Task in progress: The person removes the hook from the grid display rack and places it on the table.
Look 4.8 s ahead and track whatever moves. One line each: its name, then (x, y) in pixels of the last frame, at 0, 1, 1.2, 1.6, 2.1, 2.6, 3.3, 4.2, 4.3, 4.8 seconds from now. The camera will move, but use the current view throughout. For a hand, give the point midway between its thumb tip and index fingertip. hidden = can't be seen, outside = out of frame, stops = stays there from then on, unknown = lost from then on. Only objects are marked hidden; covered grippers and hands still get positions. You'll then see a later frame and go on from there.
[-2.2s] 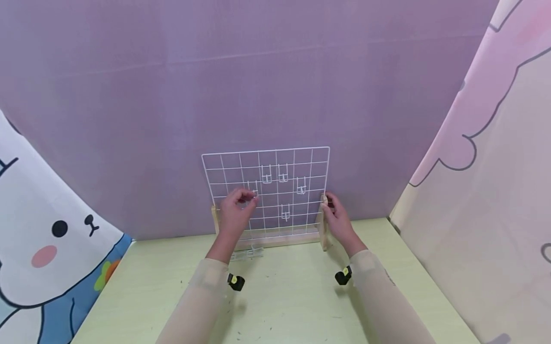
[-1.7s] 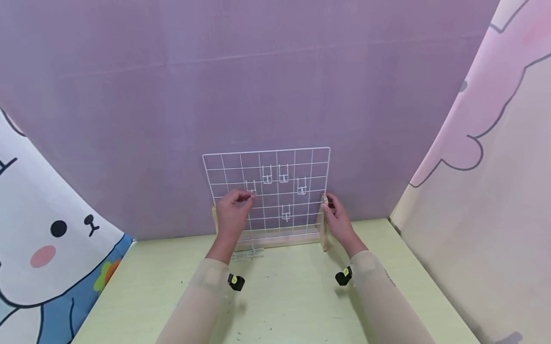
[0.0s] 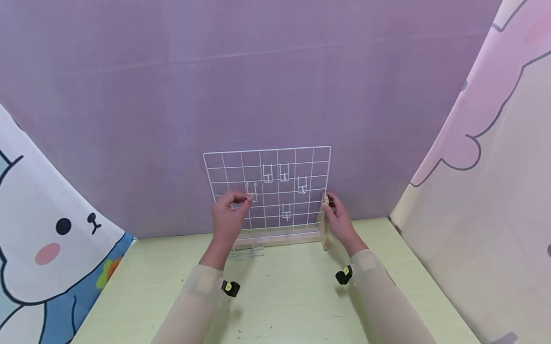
small white wire hook: (252, 192) (256, 199) (257, 201) (261, 204) (265, 209) (267, 214) (269, 219) (272, 225) (272, 226) (274, 231)
left hand: (248, 199) (252, 205) (253, 206) (256, 208) (258, 211) (260, 214) (262, 218) (265, 223) (265, 224) (267, 228)

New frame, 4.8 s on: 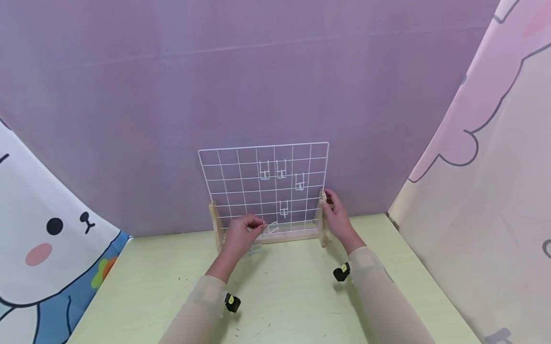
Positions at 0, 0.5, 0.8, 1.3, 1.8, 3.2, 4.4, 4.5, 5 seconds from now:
small white wire hook: (271, 228) (272, 230) (273, 232) (274, 233) (274, 235) (275, 239) (277, 241) stops
left hand: (264, 226) (265, 230) (266, 231) (266, 232) (267, 234) (269, 239) stops

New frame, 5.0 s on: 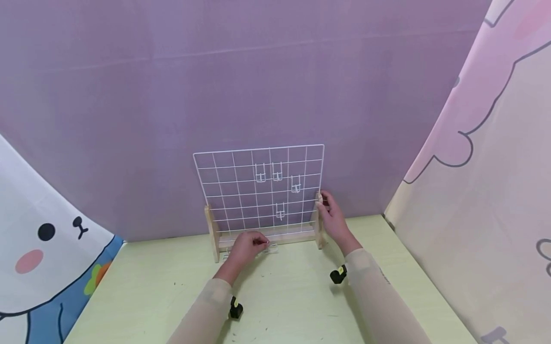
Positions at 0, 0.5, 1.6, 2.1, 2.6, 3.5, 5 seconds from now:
left hand: (267, 245) (266, 245) (264, 236) (263, 228) (262, 217) (260, 195) (262, 181)

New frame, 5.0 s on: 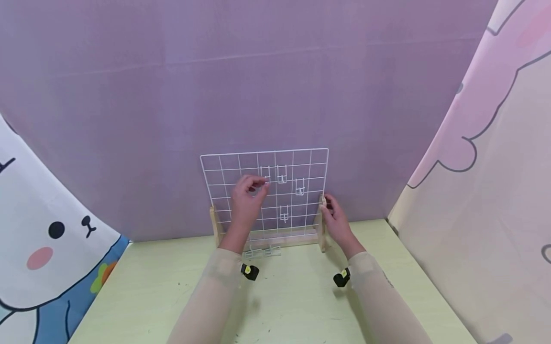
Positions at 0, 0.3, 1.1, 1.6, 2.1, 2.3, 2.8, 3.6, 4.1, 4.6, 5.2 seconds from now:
small white wire hook: (265, 176) (265, 175) (264, 173) (264, 174) (264, 179) (264, 184) (264, 194) (272, 207) (281, 215) (286, 224) (290, 230)
left hand: (267, 183) (267, 182) (262, 179) (261, 180) (261, 187) (261, 191) (260, 199) (267, 211) (274, 218) (281, 227) (284, 233)

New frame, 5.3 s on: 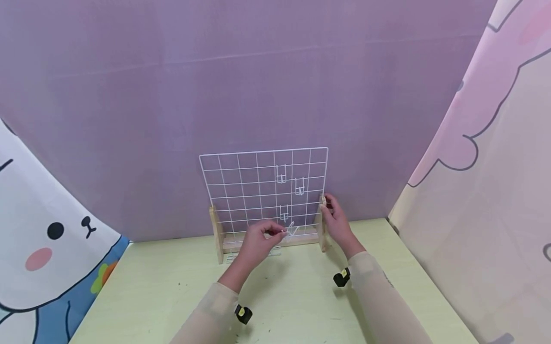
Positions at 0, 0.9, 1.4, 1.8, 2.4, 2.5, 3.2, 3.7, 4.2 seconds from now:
small white wire hook: (290, 230) (289, 232) (292, 233) (294, 234) (293, 236) (293, 237) (293, 243) (292, 248) (292, 251)
left hand: (284, 233) (283, 233) (286, 233) (288, 234) (288, 236) (288, 237) (288, 239) (288, 241) (289, 244)

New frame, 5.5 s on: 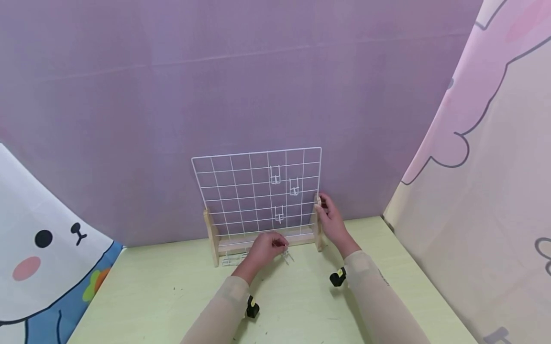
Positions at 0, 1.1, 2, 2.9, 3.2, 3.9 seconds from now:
left hand: (285, 248) (281, 240) (277, 230) (280, 224) stops

